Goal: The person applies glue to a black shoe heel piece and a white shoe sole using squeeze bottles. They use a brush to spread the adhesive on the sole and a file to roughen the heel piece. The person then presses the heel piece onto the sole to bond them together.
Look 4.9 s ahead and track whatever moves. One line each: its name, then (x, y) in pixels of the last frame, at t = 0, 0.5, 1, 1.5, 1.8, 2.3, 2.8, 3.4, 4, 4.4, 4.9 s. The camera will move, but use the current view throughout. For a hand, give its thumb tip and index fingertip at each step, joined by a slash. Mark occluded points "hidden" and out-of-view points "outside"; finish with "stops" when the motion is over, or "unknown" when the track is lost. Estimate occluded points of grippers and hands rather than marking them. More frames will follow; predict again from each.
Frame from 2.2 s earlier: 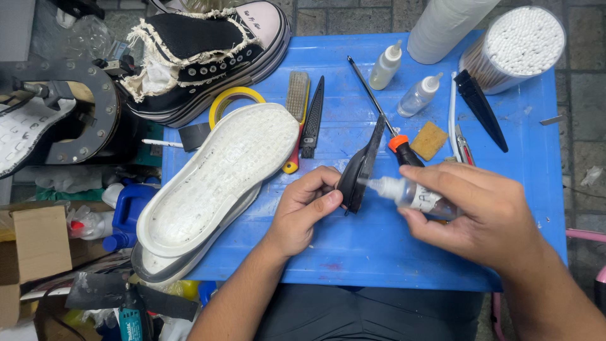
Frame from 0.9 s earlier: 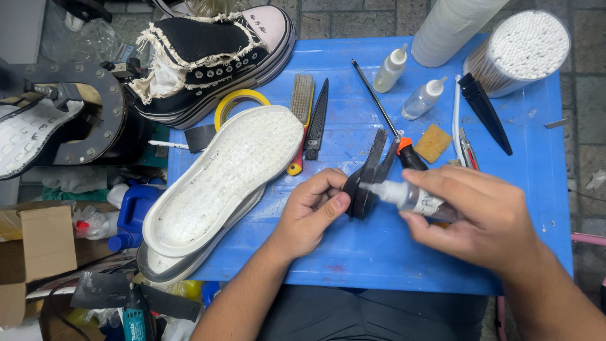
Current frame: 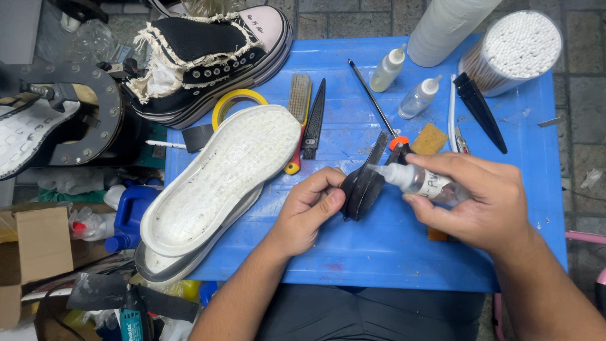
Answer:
black U-shaped heel piece: (364, 185) (362, 187) (363, 187) (363, 186) (364, 185) (367, 182) (370, 182) (370, 182) (368, 180) (337, 142) (349, 34)
small clear squeeze bottle with handwritten label: (426, 183) (433, 164) (450, 159) (441, 170) (441, 169) (444, 172) (444, 172) (448, 170) (428, 189) (451, 173) (452, 168)
left hand: (341, 196)/(350, 198) (337, 194)/(350, 198) (335, 194)/(349, 198) (337, 192)/(347, 198) (339, 192)/(349, 197) (342, 193)/(350, 198) (345, 194)/(351, 201) (344, 192)/(351, 199) (342, 194)/(350, 198) (325, 169)/(330, 155) (343, 46)/(338, 27)
right hand: (407, 197)/(412, 156) (411, 175)/(426, 138) (430, 162)/(451, 131) (420, 180)/(440, 146) (421, 180)/(441, 143) (427, 184)/(448, 146) (427, 182)/(444, 145) (431, 183)/(447, 145) (412, 202)/(423, 164) (439, 179)/(449, 151) (438, 176)/(448, 146)

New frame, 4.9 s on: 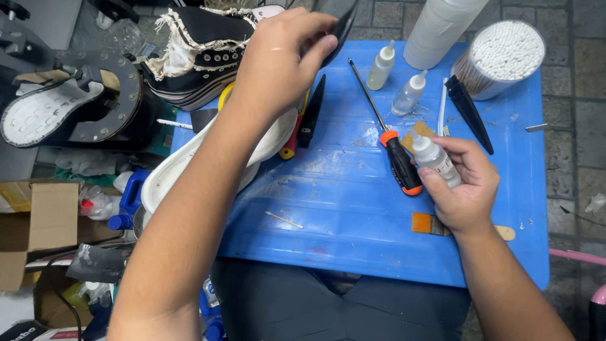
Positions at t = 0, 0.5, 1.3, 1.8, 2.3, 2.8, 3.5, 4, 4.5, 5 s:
black U-shaped heel piece: (340, 33) (353, 56) (332, 56) (322, 51) (337, 44) (351, 44) (346, 38) (341, 40) stops
small clear squeeze bottle with handwritten label: (436, 162) (440, 161) (442, 156) (443, 155) (448, 153) (448, 149) (446, 151) (444, 147) (485, 126) (572, 129)
left hand: (333, 42)/(330, 27) (328, 63)/(328, 64) (322, 45)/(313, 33) (299, 25)/(307, 16) (329, 15)/(336, 15) (343, 25)/(350, 27) (329, 19)/(334, 9) (324, 20)/(305, 24) (158, 214)/(118, 173) (204, 224)/(124, 176)
right hand: (422, 168)/(433, 141) (416, 166)/(428, 140) (417, 167)/(427, 140) (416, 165)/(427, 139) (417, 166)/(428, 139) (415, 168)/(425, 141) (414, 170)/(424, 142) (423, 163)/(443, 138) (466, 134)/(499, 123) (555, 133)/outside

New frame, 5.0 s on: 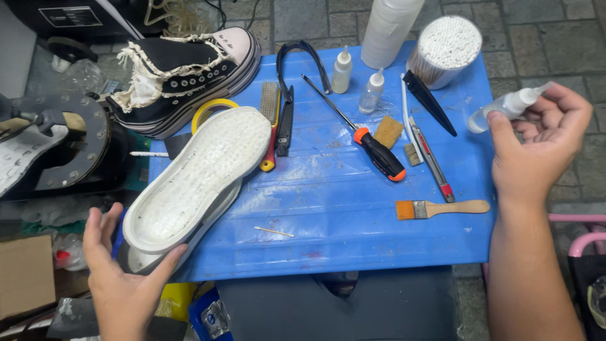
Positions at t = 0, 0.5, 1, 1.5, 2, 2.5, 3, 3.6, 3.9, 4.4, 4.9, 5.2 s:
small clear squeeze bottle with handwritten label: (502, 109) (487, 121) stops
all-white shoe sole: (199, 178) (198, 178) (281, 201) (298, 174) (303, 153) (288, 217) (281, 222) (275, 233) (277, 236) (313, 229) stops
large white squeeze bottle: (389, 28) (389, 28) (389, 28) (389, 28) (389, 28) (389, 28) (389, 28) (389, 28) (388, 21) (447, 33) (322, 140) (328, 150)
left hand: (183, 249)/(91, 211) (195, 232)/(113, 185) (281, 266)/(208, 239) (306, 251)/(218, 238) (342, 287)/(259, 253) (302, 271)/(298, 215) (295, 276)/(297, 215) (287, 273)/(243, 197) (237, 270)/(160, 242) (258, 250)/(217, 221) (325, 151)/(323, 97) (319, 131)/(330, 111)
right hand: (493, 116)/(543, 95) (474, 130)/(522, 104) (448, 223)/(498, 220) (367, 310)/(382, 306) (342, 235)/(342, 197) (350, 215)/(331, 216) (343, 222)/(334, 217) (412, 47)/outside (386, 29)/outside (464, 28)/(458, 13) (317, 171)/(329, 112) (324, 173)/(335, 110)

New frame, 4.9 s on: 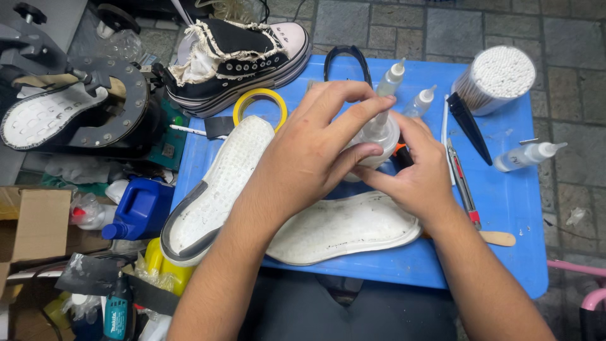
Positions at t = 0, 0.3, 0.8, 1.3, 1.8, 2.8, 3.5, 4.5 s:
all-white shoe sole: (341, 228) (341, 228) (341, 228) (341, 228) (341, 228) (341, 228) (341, 228) (357, 217)
large white squeeze bottle: (372, 140) (372, 150) (378, 143) (375, 146) (378, 142) (374, 140) (374, 142) (485, 188)
left hand: (380, 149)/(392, 97) (371, 131)/(386, 113) (367, 106)/(363, 97) (355, 58)/(364, 48) (390, 119)/(385, 102) (386, 110)/(383, 106) (352, 111)/(348, 76) (354, 227)/(353, 209)
right hand: (355, 170)/(376, 116) (358, 173)/(380, 115) (362, 173)/(382, 116) (361, 177)/(379, 118) (360, 176)/(379, 120) (359, 175)/(378, 118) (357, 175)/(375, 119) (544, 208)/(476, 170)

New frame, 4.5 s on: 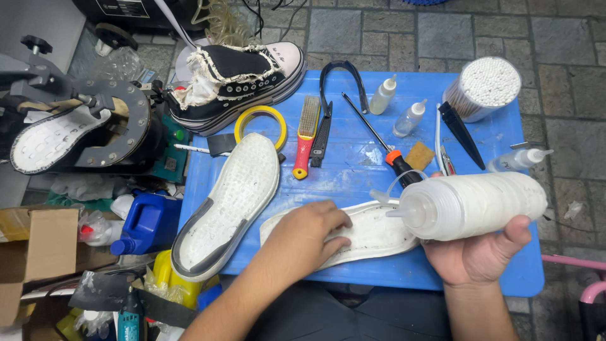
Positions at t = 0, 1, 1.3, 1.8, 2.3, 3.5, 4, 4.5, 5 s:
all-white shoe sole: (352, 231) (341, 244) (337, 235) (354, 233) (354, 232) (353, 234) (354, 238) stops
large white squeeze bottle: (471, 204) (465, 194) (459, 202) (439, 210) (434, 212) (434, 214) (437, 211) (438, 210) (446, 206)
left hand: (349, 243)/(347, 225) (337, 235)/(327, 216) (323, 228)/(323, 215) (336, 234)/(332, 210) (336, 232)/(330, 220) (335, 234)/(330, 224) (337, 238)/(331, 226) stops
right hand: (529, 220)/(464, 182) (504, 214)/(464, 174) (483, 223)/(454, 175) (441, 230)/(436, 184) (434, 233)/(433, 184) (431, 234)/(435, 189) (434, 229)/(434, 189) (436, 229)/(436, 188) (443, 222)/(444, 183)

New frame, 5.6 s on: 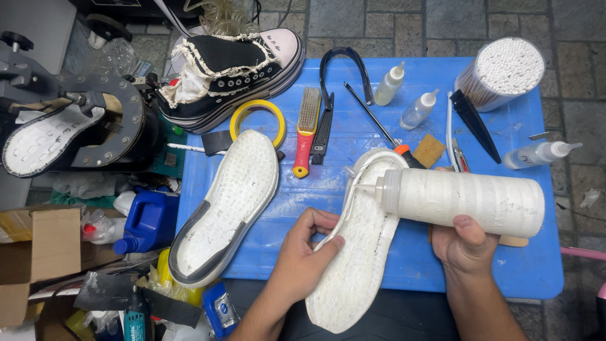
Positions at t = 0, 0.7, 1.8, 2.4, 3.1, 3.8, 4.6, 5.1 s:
all-white shoe sole: (359, 241) (356, 246) (351, 244) (345, 233) (345, 232) (342, 225) stops
large white squeeze bottle: (462, 201) (473, 196) (485, 194) (484, 192) (479, 188) (485, 195) (485, 213) (479, 224)
left hand: (341, 241)/(336, 228) (340, 245)/(335, 233) (333, 245)/(327, 233) (323, 232)/(312, 222) (328, 225)/(319, 210) (325, 217)/(317, 205) stops
right hand: (457, 216)/(460, 178) (467, 208)/(481, 178) (479, 205)/(502, 179) (481, 203)/(506, 175) (474, 198)/(498, 172) (483, 205)/(509, 179) (482, 223)/(507, 196) (470, 237)/(488, 202)

